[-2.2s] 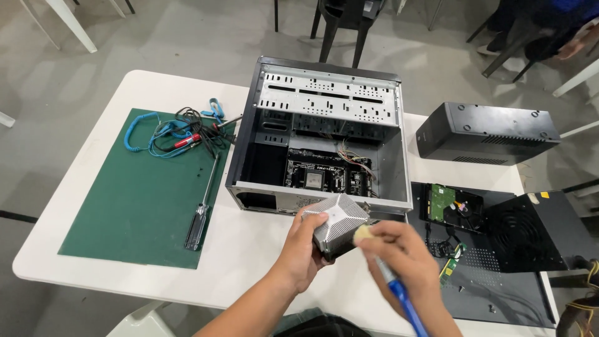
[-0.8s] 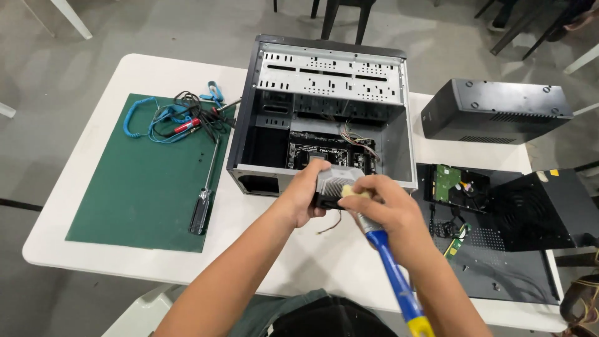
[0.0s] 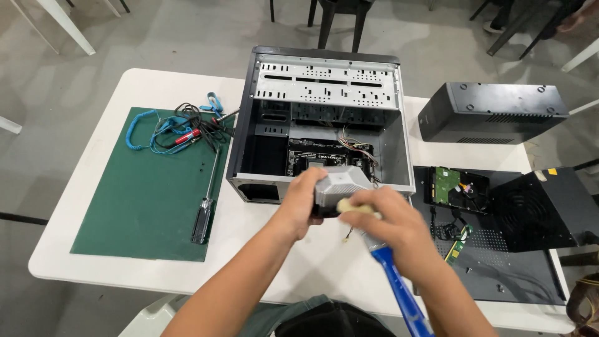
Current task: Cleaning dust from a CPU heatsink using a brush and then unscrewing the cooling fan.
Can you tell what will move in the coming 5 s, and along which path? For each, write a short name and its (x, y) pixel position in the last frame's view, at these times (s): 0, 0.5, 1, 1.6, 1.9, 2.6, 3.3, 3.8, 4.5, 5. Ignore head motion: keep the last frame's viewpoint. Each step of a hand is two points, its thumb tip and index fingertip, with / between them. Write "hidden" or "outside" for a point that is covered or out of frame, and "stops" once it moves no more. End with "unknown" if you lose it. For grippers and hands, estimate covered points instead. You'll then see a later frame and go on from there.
silver CPU heatsink with black fan: (341, 189) (315, 196) (317, 203) (320, 228) (321, 234) (350, 234) (355, 241) (352, 238) (355, 231) (345, 223)
paintbrush with blue and yellow handle: (387, 262) (490, 261) (426, 269) (455, 242) (443, 235) (480, 247) (472, 283) (459, 280) (477, 259) (453, 276)
left hand: (322, 172)/(327, 179) (299, 176)/(334, 175) (295, 181)/(328, 185) (304, 202)/(330, 198) (306, 205)/(334, 202) (364, 255)/(356, 188) (361, 236)/(361, 226) (355, 230)/(356, 221) (353, 221)/(359, 213) (350, 217)/(349, 204)
right hand: (355, 217)/(347, 217) (428, 224)/(417, 209) (373, 237)/(359, 229) (389, 231)/(381, 236) (386, 229)/(377, 239) (387, 253)/(388, 232) (391, 252)/(398, 252) (382, 243)/(396, 238) (376, 243)/(382, 242) (361, 252)/(366, 249)

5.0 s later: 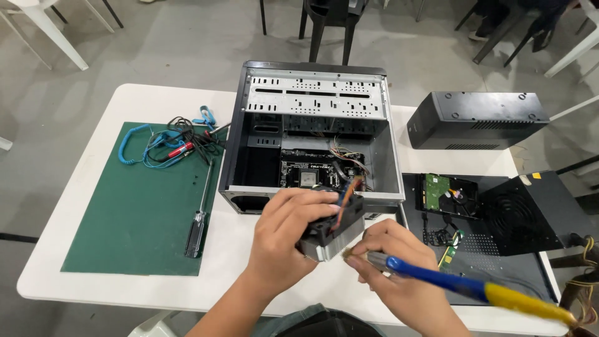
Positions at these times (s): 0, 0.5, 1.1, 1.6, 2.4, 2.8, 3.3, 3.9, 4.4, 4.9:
silver CPU heatsink with black fan: (333, 230) (337, 238) (344, 243) (337, 245) (330, 268) (330, 271) (331, 272) (332, 274) (332, 272) (326, 268)
paintbrush with blue and yellow handle: (440, 279) (467, 271) (465, 273) (403, 322) (407, 330) (396, 320) (399, 309) (411, 315) (414, 327) (418, 321)
left hand: (338, 224)/(336, 212) (339, 230)/(340, 219) (344, 235)/(349, 226) (346, 247)/(348, 227) (343, 306)/(348, 262) (344, 304)/(332, 262) (343, 306)/(331, 264) (347, 306)/(338, 259) (346, 309)/(342, 263) (342, 303)/(338, 260)
right hand: (351, 259)/(356, 256) (373, 251)/(376, 248) (377, 249)/(380, 247) (363, 283)/(349, 285) outside/(346, 314) (360, 299)/(343, 285) (363, 302)/(344, 283) (374, 281)/(357, 284) outside/(354, 311) outside/(358, 309)

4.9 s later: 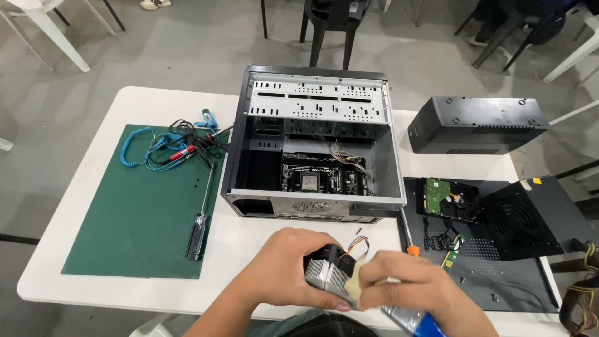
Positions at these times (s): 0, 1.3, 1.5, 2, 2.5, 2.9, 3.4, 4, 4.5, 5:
silver CPU heatsink with black fan: (329, 272) (330, 272) (331, 270) (331, 272) (331, 272) (331, 266) (331, 221) (330, 225) (325, 231) (323, 237)
paintbrush with blue and yellow handle: (423, 326) (428, 328) (427, 329) (433, 324) (437, 311) (450, 294) (409, 297) (410, 290) (414, 284) (407, 285)
left hand: (345, 307)/(341, 265) (342, 308)/(340, 265) (343, 307)/(339, 265) (341, 307)/(339, 265) (340, 305)/(336, 266) (334, 287)/(330, 243) (315, 218)/(332, 208) (317, 221)/(321, 213) (314, 229)/(309, 212) (316, 234)/(307, 223)
right hand: outside/(362, 314) outside/(365, 322) outside/(367, 324) outside/(371, 319) (400, 327)/(369, 311) (397, 282)/(387, 278) (363, 247)/(379, 247) (363, 246)/(375, 246) (358, 249)/(362, 247) (350, 252)/(355, 249)

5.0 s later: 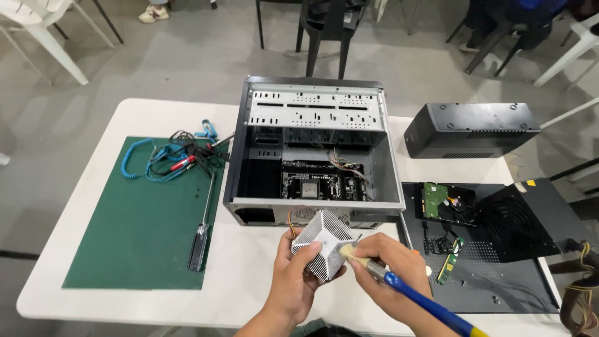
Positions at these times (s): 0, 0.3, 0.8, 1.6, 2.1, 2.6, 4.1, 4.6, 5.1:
silver CPU heatsink with black fan: (324, 244) (320, 229) (308, 213) (294, 207) (307, 212) (308, 209) (314, 213) stops
paintbrush with blue and yellow handle: (408, 291) (402, 285) (399, 281) (383, 273) (397, 280) (396, 272) (375, 281) (391, 292) (405, 295)
left hand: (317, 242)/(308, 231) (311, 226)/(313, 209) (299, 213)/(298, 191) (276, 213)/(286, 185) (291, 216)/(297, 190) (293, 215)/(295, 188) (294, 210)/(310, 202) (297, 217)/(303, 192) (297, 220)/(302, 194)
right hand: (351, 259)/(356, 256) (343, 246)/(346, 245) (329, 240)/(334, 238) (308, 243)/(317, 241) (318, 246)/(323, 245) (319, 247)/(328, 250) (338, 242)/(331, 228) (334, 238)/(340, 237) (331, 237)/(336, 240)

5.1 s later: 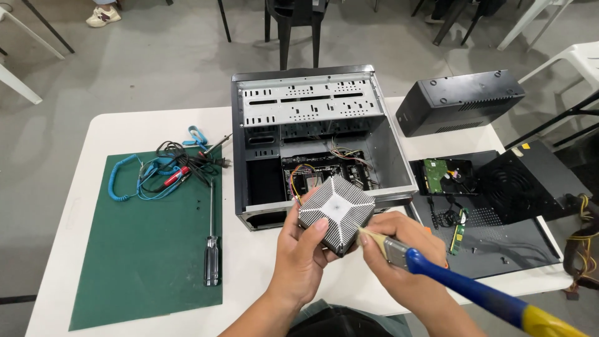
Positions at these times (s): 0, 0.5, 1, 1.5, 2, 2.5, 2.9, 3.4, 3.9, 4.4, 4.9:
silver CPU heatsink with black fan: (337, 213) (335, 213) (332, 214) (325, 224) (321, 226) (319, 245) (321, 249) (325, 273) (330, 276) (335, 281) (341, 280)
paintbrush with blue and yellow handle: (454, 281) (453, 274) (444, 256) (438, 268) (435, 274) (413, 297) (456, 301) (482, 279) (471, 286) (482, 277) (470, 291)
left hand: (323, 221)/(318, 193) (322, 220)/(320, 193) (319, 222)/(318, 194) (311, 227)/(314, 200) (318, 228)/(310, 204) (312, 226)/(310, 221) (316, 232)/(315, 226) (319, 237)/(330, 235) (327, 240)/(334, 241) (341, 265)/(339, 248) (356, 298)/(351, 252)
right hand: (365, 234)/(370, 236) (368, 228)/(371, 228) (372, 226)/(375, 229) (369, 232)/(371, 227) (372, 238)/(370, 233) (361, 258)/(378, 221) (378, 262)/(371, 235) (402, 262)/(395, 236) (376, 275)/(377, 264) (392, 290)/(389, 275) (383, 285)/(380, 269)

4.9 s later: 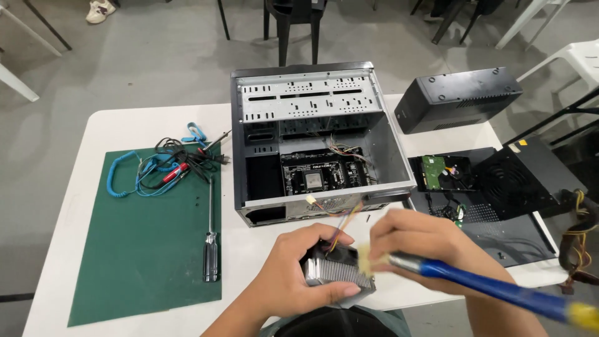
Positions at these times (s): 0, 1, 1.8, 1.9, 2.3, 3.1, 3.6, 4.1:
silver CPU heatsink with black fan: (337, 271) (333, 269) (339, 274) (343, 276) (342, 277) (301, 257) (313, 267) (316, 260)
paintbrush with blue and yellow handle: (463, 278) (437, 295) (425, 291) (428, 288) (428, 296) (377, 247) stops
left hand: (352, 288)/(347, 244) (352, 290)/(351, 217) (357, 290)/(355, 222) (358, 291)/(356, 225) (363, 292)/(362, 229) (322, 268)/(324, 264) (338, 289)/(338, 278) (336, 276)/(342, 262)
right hand: (379, 275)/(376, 260) (366, 268)/(355, 278) (354, 265)/(353, 270) (348, 255)/(353, 258) (351, 263)/(353, 263) (404, 255)/(413, 245) (429, 251)/(440, 242) (434, 267)/(438, 251)

